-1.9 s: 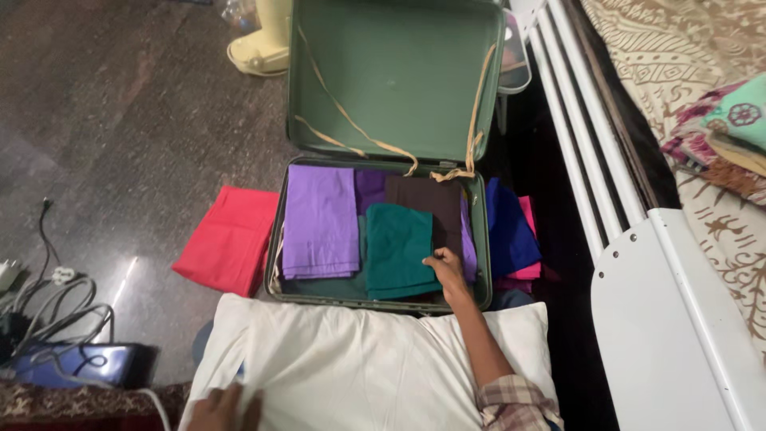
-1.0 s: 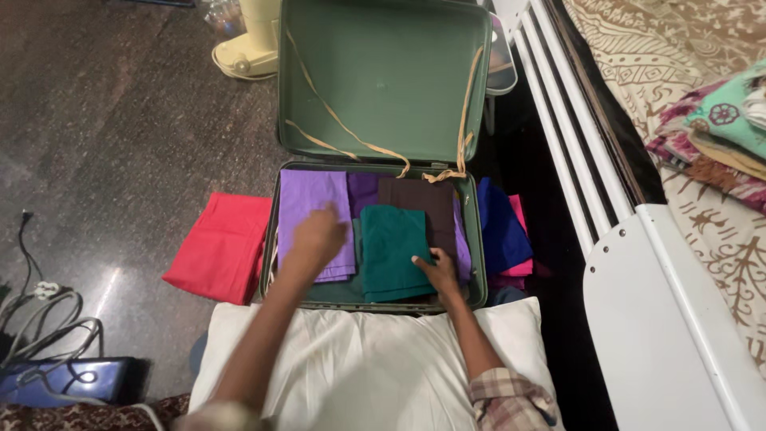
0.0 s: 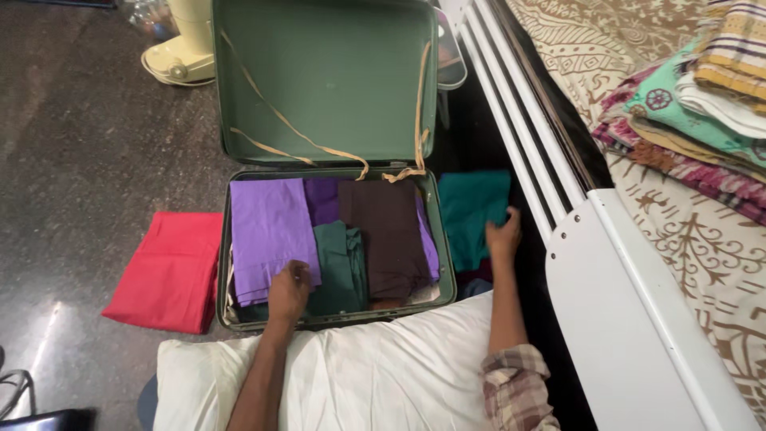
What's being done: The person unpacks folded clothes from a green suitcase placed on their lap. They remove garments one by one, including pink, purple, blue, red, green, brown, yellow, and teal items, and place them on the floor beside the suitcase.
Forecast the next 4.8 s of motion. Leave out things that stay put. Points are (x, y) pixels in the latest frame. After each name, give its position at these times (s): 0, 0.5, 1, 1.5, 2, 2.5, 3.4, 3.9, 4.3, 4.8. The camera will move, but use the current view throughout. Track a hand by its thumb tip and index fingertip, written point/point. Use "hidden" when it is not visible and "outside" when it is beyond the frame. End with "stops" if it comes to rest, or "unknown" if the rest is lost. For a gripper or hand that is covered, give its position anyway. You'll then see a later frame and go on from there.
folded teal cloth: (472, 215) (469, 241) stops
folded lavender cloth: (273, 237) (273, 237) (273, 240) (274, 242) (290, 241) (390, 220) (325, 254) (297, 250) (224, 238) (134, 235)
left hand: (306, 271)/(303, 268) (266, 273)/(229, 273) (265, 271)/(239, 267) (265, 271)/(238, 276) (295, 259)/(274, 249) (332, 266)/(322, 246) (326, 295)/(318, 284) (292, 265)/(299, 257) (235, 238)/(223, 220) (115, 279)/(97, 277)
right hand: (487, 215)/(501, 204) (401, 246)/(400, 235) (359, 276)/(357, 267) (361, 275)/(360, 269) (330, 299)/(339, 258) (412, 233)/(417, 225) (357, 282)/(356, 281) (350, 280)/(346, 273) (349, 291)/(345, 292) (345, 294)/(341, 294)

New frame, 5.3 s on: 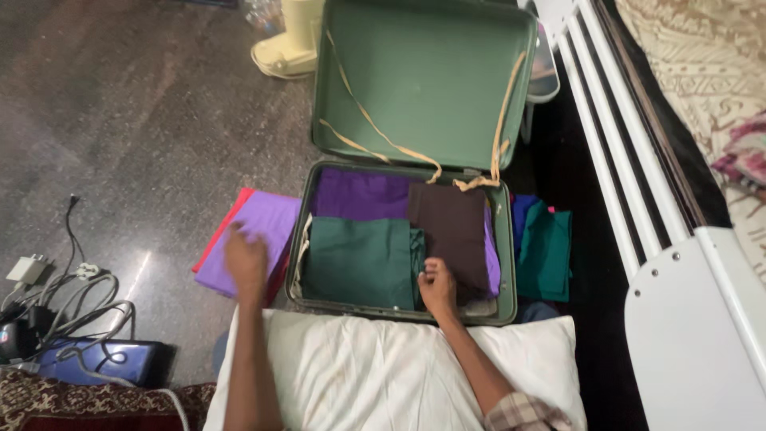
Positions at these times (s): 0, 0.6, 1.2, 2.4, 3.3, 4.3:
folded dark green cloth: (361, 262) (366, 264) (404, 247) (408, 244) (404, 233) (335, 216)
left hand: (259, 239)/(241, 226) (344, 266)/(304, 252) (354, 251)/(334, 252) (374, 270)/(355, 264) (361, 232)/(346, 222) (331, 220)/(318, 203)
right hand: (420, 274)/(426, 264) (399, 286)/(409, 271) (449, 249)/(473, 237) (399, 247)/(401, 224) (425, 251)/(425, 239) (425, 250)/(414, 254)

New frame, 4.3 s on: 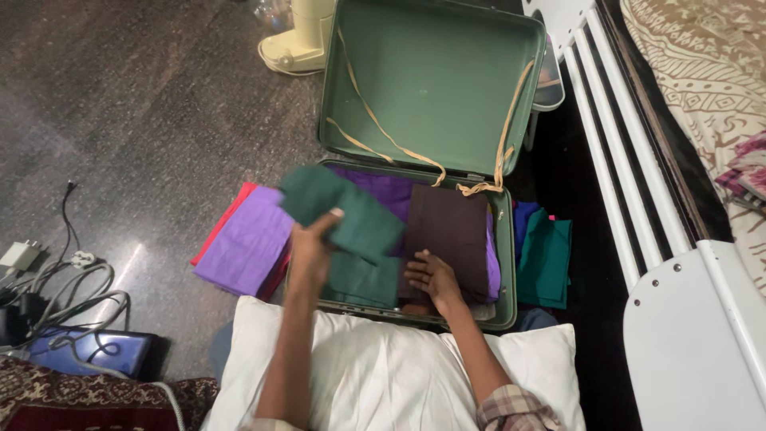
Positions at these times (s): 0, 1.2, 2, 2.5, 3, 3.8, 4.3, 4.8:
folded dark green cloth: (341, 213) (277, 229) stops
folded dark brown cloth: (448, 236) (448, 236) (454, 212) (418, 235) (412, 231) (395, 248) (408, 253) (408, 254)
left hand: (337, 217)/(324, 200) (411, 279)/(390, 267) (395, 259)/(412, 267) (361, 252)/(390, 246) (371, 245)/(393, 257) (362, 242)/(369, 240) (365, 259)/(343, 251) (360, 247)/(352, 254)
right hand: (427, 251)/(416, 254) (419, 297)/(421, 253) (432, 253)/(444, 232) (405, 274)/(401, 255) (380, 286)/(381, 259) (444, 255)/(429, 257) (451, 260)/(471, 249) (449, 262)/(470, 253)

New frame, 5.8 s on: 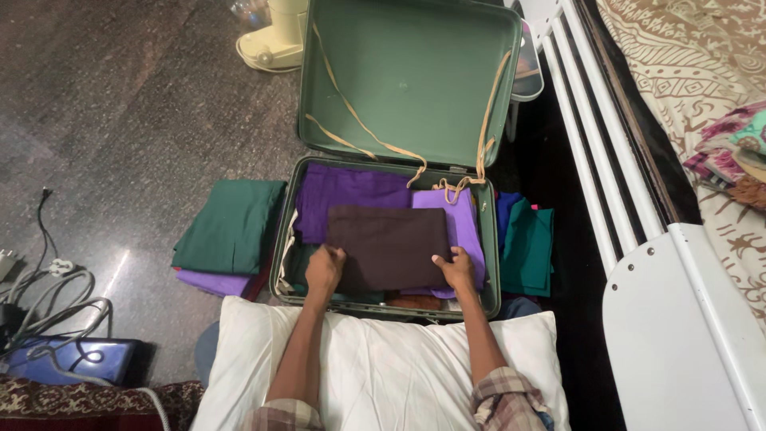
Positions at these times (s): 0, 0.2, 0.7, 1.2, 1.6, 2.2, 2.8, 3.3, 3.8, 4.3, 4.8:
folded dark brown cloth: (388, 248) (389, 248) (391, 229) (354, 222) (216, 159) (245, 220) stops
folded dark purple cloth: (351, 192) (351, 192) (351, 192) (351, 192) (351, 192) (351, 192) (351, 192) (351, 192) (357, 207) (353, 190) (406, 196)
left hand: (343, 251)/(335, 254) (341, 246)/(323, 249) (346, 236)/(343, 225) (345, 221)/(332, 197) (212, 206)/(195, 193) (233, 237)/(194, 230) (336, 243)/(333, 233) (334, 242)/(331, 228) (332, 238)/(332, 224) (345, 226)/(342, 206) (356, 229)/(369, 218)
right hand: (433, 258)/(454, 247) (431, 256)/(454, 247) (452, 240)/(446, 233) (443, 253)/(439, 250) (443, 252)/(438, 248) (438, 252)/(436, 249) (437, 253)/(435, 250) (437, 254)/(434, 253) (437, 253)/(435, 250) (430, 245)/(429, 241) (440, 235)/(436, 227)

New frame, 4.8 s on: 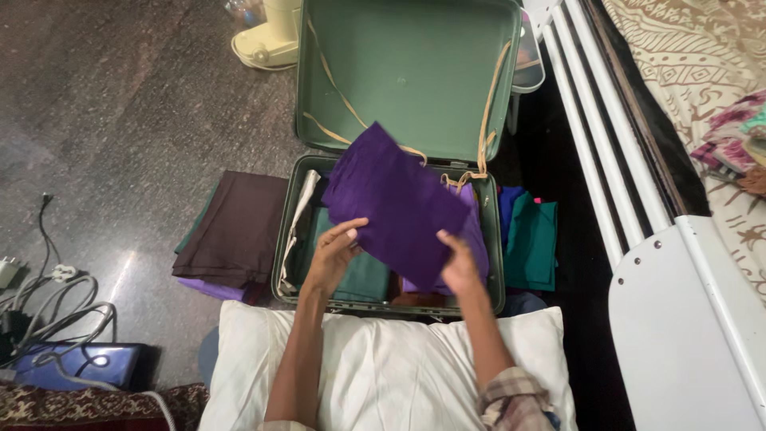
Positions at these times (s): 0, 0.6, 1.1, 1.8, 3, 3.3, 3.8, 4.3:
folded dark purple cloth: (395, 206) (399, 233) (406, 234) (397, 217) (375, 231) (313, 200) (219, 229) (235, 195)
left hand: (354, 231)/(367, 219) (344, 251)/(335, 251) (349, 237)/(337, 230) (376, 234)/(370, 209) (351, 241)/(349, 229) (289, 209)/(291, 201) (209, 252)/(208, 247) (189, 151)/(178, 145)
right hand: (440, 233)/(436, 224) (395, 261)/(409, 235) (395, 274)/(392, 241) (407, 253)/(413, 228) (428, 242)/(425, 239) (427, 240)/(415, 240) (420, 249)/(413, 245) (418, 254)/(412, 251)

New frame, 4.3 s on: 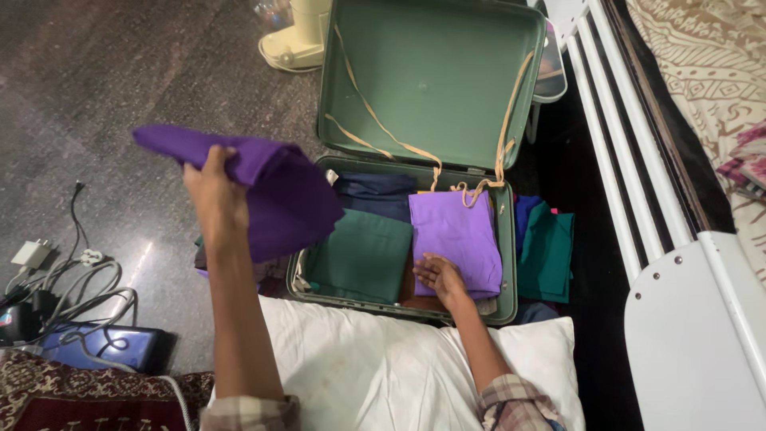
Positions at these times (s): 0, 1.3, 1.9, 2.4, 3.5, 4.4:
folded dark purple cloth: (263, 189) (245, 215) stops
folded dark green cloth: (359, 255) (359, 255) (359, 255) (347, 257) (378, 248) (426, 201)
left hand: (222, 146)/(211, 139) (396, 274)/(393, 259) (398, 287)/(382, 254) (384, 264)/(382, 267) (347, 253)/(318, 246) (369, 222)/(364, 218)
right hand: (431, 259)/(425, 256) (457, 266)/(469, 253) (454, 264)/(464, 253) (438, 255)/(444, 243) (391, 280)/(401, 282) (442, 240)/(444, 232)

